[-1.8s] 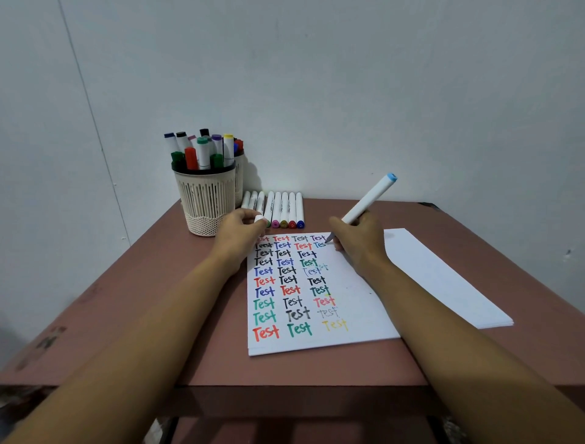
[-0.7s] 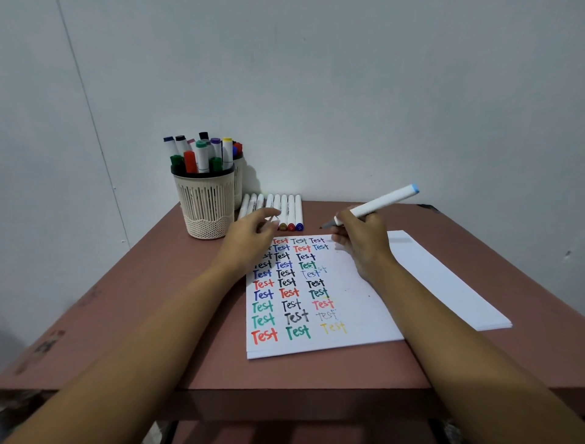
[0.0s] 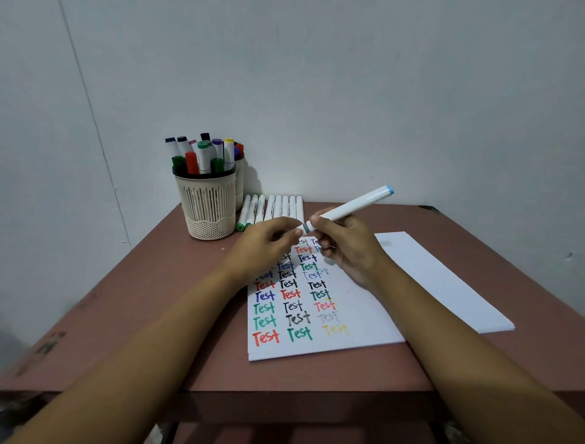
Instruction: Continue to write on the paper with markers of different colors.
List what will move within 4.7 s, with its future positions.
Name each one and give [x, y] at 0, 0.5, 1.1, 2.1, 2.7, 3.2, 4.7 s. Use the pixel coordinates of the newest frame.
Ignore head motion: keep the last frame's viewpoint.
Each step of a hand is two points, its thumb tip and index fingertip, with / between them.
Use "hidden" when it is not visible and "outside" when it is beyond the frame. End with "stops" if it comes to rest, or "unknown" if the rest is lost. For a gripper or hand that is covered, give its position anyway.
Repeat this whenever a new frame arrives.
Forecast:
white marker with light blue end: [352, 207] [346, 211] [304, 206] [211, 140] [227, 156] stops
white marker with dark blue end: [300, 209] [300, 209] [300, 209] [300, 209] [300, 209] [297, 207] [342, 215]
white cap of light blue marker: [298, 231] [301, 231] [258, 198] hidden hidden hidden hidden
left hand: [300, 228]/[305, 227] [301, 228]/[304, 234] [268, 192]/[271, 198] [213, 112]/[199, 93] [265, 184]/[262, 178] [280, 240]/[279, 235] [310, 235]/[311, 226]
right hand: [309, 219]/[311, 224] [307, 222]/[306, 224] [358, 198]/[341, 209] [327, 235]/[325, 241] [324, 239]/[325, 240] [301, 218]/[308, 225] [314, 212]/[314, 225]

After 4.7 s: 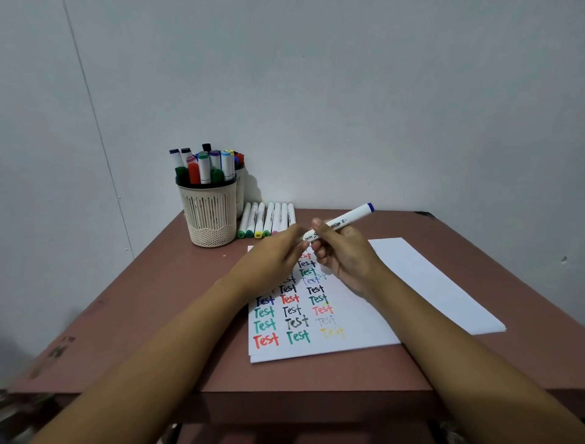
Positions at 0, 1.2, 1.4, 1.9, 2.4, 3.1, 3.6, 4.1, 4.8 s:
white marker with dark blue end: [338, 222] [366, 219] [361, 221] [358, 222] [360, 222] [359, 220] [362, 220] stops
white cap of dark blue marker: hidden [256, 228] [250, 229] [252, 229] [253, 230] [254, 229] [253, 229] [254, 229] [294, 241]
left hand: [309, 241]/[309, 233] [247, 226]/[259, 220] [252, 230]/[255, 218] [256, 231]/[257, 219] [259, 230]/[259, 219] [259, 232]/[260, 219] [260, 231]/[260, 219] [265, 231]/[261, 218] [302, 240]/[299, 236]
right hand: [312, 220]/[312, 232] [332, 238]/[334, 236] [329, 241]/[332, 241] [326, 240]/[333, 244] [329, 241]/[337, 245] [330, 240]/[338, 246] [331, 239]/[339, 244] [335, 235]/[346, 241] [328, 220]/[326, 225]

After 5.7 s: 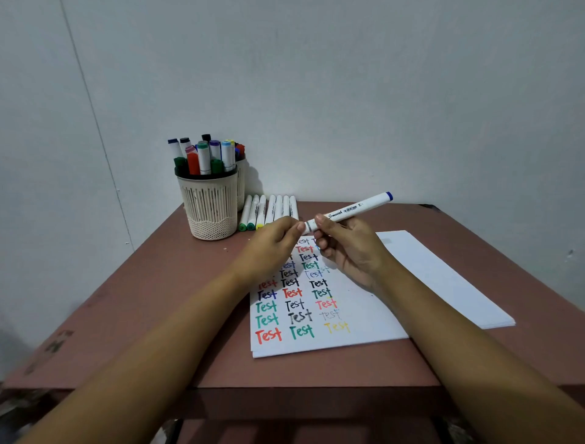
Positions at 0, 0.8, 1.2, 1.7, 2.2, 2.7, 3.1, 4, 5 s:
white marker with dark blue end: [347, 211] [349, 209] [403, 191] [421, 226] [433, 236] stops
white marker with red end: [293, 208] [293, 208] [293, 208] [293, 208] [293, 208] [301, 206] [319, 208] [336, 216] [369, 205]
white cap of red marker: hidden hidden hidden hidden hidden hidden hidden [291, 237] [259, 224]
left hand: [303, 222]/[304, 236] [305, 220]/[308, 233] [280, 241]/[276, 234] [281, 245]/[278, 234] [282, 243]/[280, 232] [281, 241]/[279, 233] [284, 226]/[278, 199] [310, 236]/[305, 223] [262, 221]/[261, 212]
right hand: [314, 217]/[313, 225] [316, 214]/[316, 223] [407, 194]/[407, 201] [431, 230]/[434, 235] [314, 206]/[318, 217] [311, 211]/[312, 215] [351, 197]/[349, 208] [328, 204]/[324, 221] [334, 231]/[339, 228]

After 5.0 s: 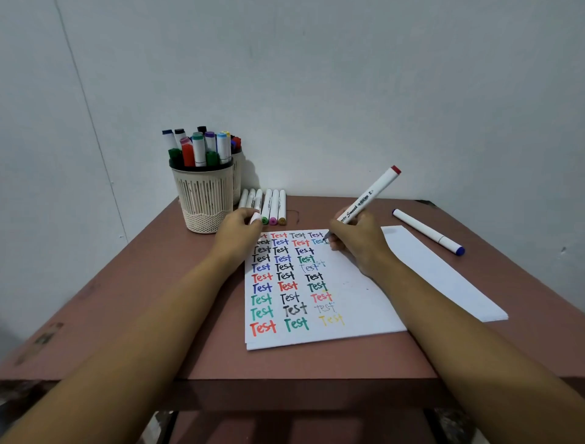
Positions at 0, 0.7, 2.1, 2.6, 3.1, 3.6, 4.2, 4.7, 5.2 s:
white marker with red end: [366, 199] [355, 201] [353, 198] [356, 197] [353, 197] [363, 199] [348, 201] [343, 199] [399, 190]
white cap of red marker: [255, 218] [260, 221] [261, 221] [261, 222] [265, 220] [292, 226] [301, 224] [303, 225] hidden
left hand: [258, 214]/[257, 206] [264, 217]/[263, 208] [266, 218]/[266, 211] [267, 218]/[266, 210] [268, 216]/[269, 207] [295, 224]/[295, 219] [301, 222]/[305, 225] [304, 221]/[304, 230] [270, 232]/[264, 227]
right hand: [330, 225]/[335, 222] [323, 231]/[329, 227] [324, 229]/[334, 226] [327, 227]/[336, 226] [327, 226]/[336, 226] [323, 210]/[323, 207] [308, 217]/[306, 216] [310, 211]/[308, 220] [405, 200]/[405, 210]

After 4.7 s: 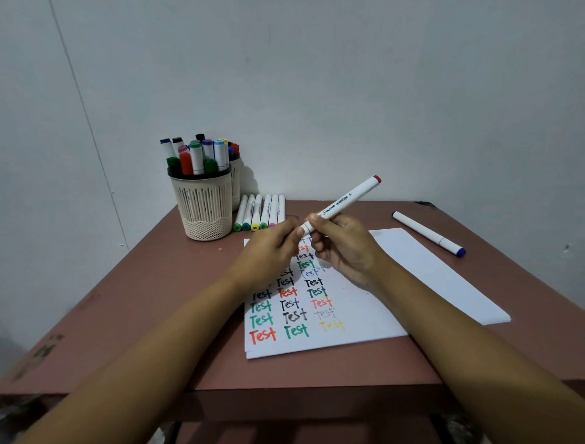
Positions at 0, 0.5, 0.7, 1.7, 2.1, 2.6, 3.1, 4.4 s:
white marker with red end: [341, 204] [397, 192] [407, 216] [425, 235] stops
white marker with olive-brown end: [282, 209] [282, 209] [282, 209] [282, 209] [279, 208] [289, 208] [296, 192] [336, 214]
left hand: [303, 226]/[303, 236] [269, 238]/[264, 232] [270, 240]/[265, 234] [271, 242]/[267, 233] [271, 242]/[268, 234] [271, 242]/[269, 232] [268, 226]/[259, 204] [312, 233]/[306, 231]
right hand: [309, 216]/[307, 225] [404, 202]/[404, 212] [419, 225]/[426, 221] [315, 205]/[321, 209] [282, 220]/[286, 224] [299, 222]/[304, 220] [332, 194]/[331, 198] [316, 210]/[317, 218]

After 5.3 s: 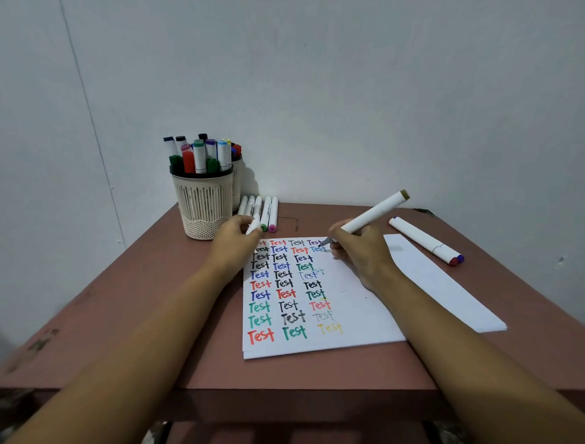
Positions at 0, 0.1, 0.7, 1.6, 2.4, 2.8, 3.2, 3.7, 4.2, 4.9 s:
white marker with olive-brown end: [367, 217] [364, 217] [360, 219] [362, 216] [364, 213] [364, 215] [367, 214] [376, 214] [347, 217] [347, 218]
white cap of olive-brown marker: [253, 226] [253, 226] [256, 228] [258, 229] [259, 230] [259, 230] [260, 230] [279, 235] [299, 235] [303, 234]
left hand: [259, 224]/[254, 215] [259, 224]/[257, 219] [261, 225]/[258, 219] [262, 227]/[261, 221] [264, 229]/[261, 223] [264, 228]/[262, 223] [264, 229]/[262, 223] [281, 234]/[283, 222] [302, 235]/[305, 230] [304, 233]/[307, 228]
right hand: [331, 233]/[332, 234] [330, 238]/[330, 237] [328, 239]/[328, 239] [327, 238]/[331, 240] [330, 236]/[337, 240] [332, 235]/[338, 239] [333, 234]/[339, 238] [340, 221]/[335, 222] [314, 220]/[313, 225] [312, 221]/[311, 232]

